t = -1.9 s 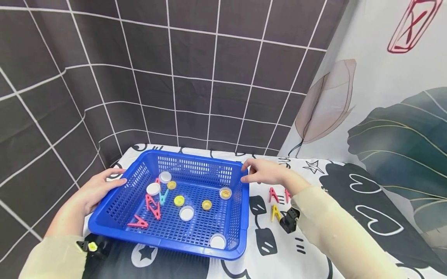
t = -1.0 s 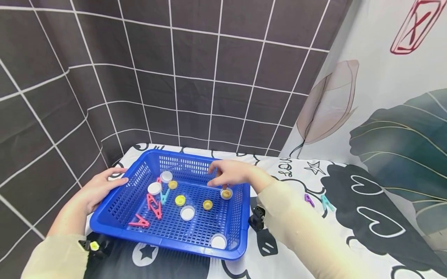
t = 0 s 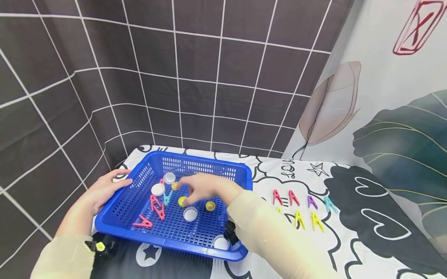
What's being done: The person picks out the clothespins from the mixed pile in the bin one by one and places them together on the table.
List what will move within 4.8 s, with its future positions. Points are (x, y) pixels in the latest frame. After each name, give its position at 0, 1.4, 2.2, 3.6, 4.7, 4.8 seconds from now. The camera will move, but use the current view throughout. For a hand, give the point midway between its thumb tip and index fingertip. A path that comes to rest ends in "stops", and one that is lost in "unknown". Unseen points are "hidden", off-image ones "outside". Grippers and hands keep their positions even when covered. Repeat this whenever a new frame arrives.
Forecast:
teal clothespin: (167, 198) hidden hidden (169, 208) (177, 190) (181, 184)
right hand: (182, 198) (165, 215) (164, 214) (173, 207) (182, 190) (186, 185)

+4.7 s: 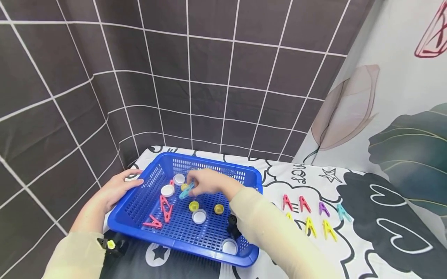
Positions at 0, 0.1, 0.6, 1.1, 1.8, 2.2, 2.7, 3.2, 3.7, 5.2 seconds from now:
teal clothespin: (186, 191) (190, 186) (216, 178) (248, 179) (277, 180) (298, 191) (322, 211) (341, 226) (348, 232) hidden
right hand: (191, 191) (195, 187) (223, 177) (256, 179) (286, 184) (307, 194) (331, 217) (350, 234) (356, 240) (327, 204)

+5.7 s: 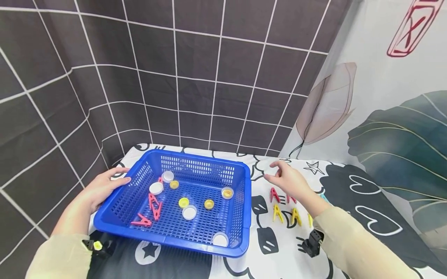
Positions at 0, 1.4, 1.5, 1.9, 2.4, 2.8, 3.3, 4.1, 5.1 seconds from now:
right hand: (271, 173) (206, 165) (202, 165) (181, 181) (165, 205) (160, 214) (161, 214) (162, 211) (165, 210)

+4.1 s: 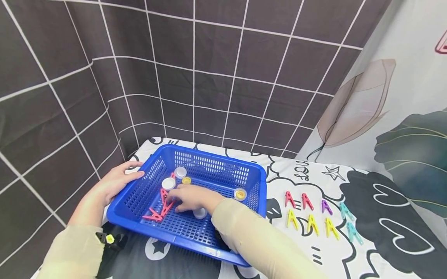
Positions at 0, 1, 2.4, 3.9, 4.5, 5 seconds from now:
red clothespin: (166, 208) (170, 211) (210, 178) (290, 193) (301, 222) (300, 243)
right hand: (173, 208) (176, 207) (217, 183) (294, 203) (305, 235) (304, 257)

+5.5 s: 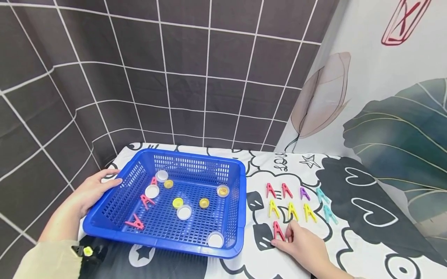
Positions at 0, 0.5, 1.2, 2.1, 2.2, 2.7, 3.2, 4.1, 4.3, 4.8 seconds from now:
right hand: (283, 242) (279, 223) (244, 199) (193, 186) (186, 185) (160, 190) (144, 219) (138, 234) (139, 232) (143, 221)

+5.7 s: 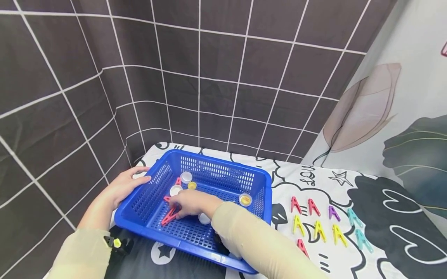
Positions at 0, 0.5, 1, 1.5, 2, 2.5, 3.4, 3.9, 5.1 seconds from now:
red clothespin: (169, 217) (177, 209) (184, 200) (197, 192) (217, 191) (241, 179) (280, 195) (303, 211) (324, 250)
right hand: (176, 216) (184, 210) (190, 201) (204, 194) (224, 191) (249, 182) (290, 200) (314, 220) (330, 265)

